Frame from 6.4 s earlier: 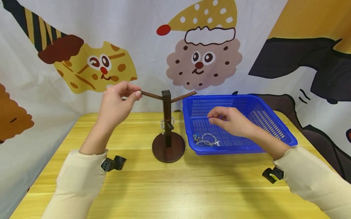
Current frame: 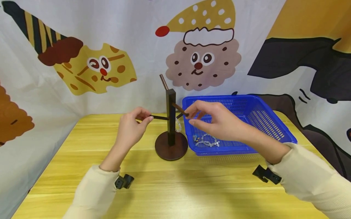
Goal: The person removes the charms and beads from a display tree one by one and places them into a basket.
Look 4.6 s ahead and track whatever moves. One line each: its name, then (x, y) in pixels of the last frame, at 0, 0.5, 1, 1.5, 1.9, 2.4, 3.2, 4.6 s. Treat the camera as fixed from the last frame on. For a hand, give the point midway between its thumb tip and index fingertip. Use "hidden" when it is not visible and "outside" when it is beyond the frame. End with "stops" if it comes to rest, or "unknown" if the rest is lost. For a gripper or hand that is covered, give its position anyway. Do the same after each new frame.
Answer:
left hand: (152, 117) (152, 111) (152, 109) stops
right hand: (188, 119) (180, 123) (173, 124) (170, 125) (177, 127) (188, 133) (182, 138) (178, 136)

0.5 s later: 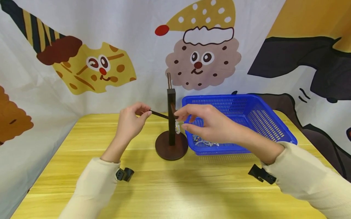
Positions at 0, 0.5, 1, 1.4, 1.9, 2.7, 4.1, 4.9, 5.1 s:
right hand: (179, 123) (173, 123) (170, 125) (177, 126) (187, 132) (182, 137) (178, 136) (182, 130) (184, 129)

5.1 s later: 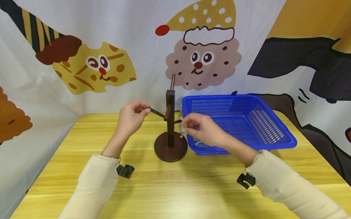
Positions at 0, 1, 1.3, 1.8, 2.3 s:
clear bead bracelet with charms: (183, 127) (192, 124) (197, 123) (207, 122) (214, 129)
right hand: (185, 129) (196, 124) (200, 122) (211, 122) (218, 127)

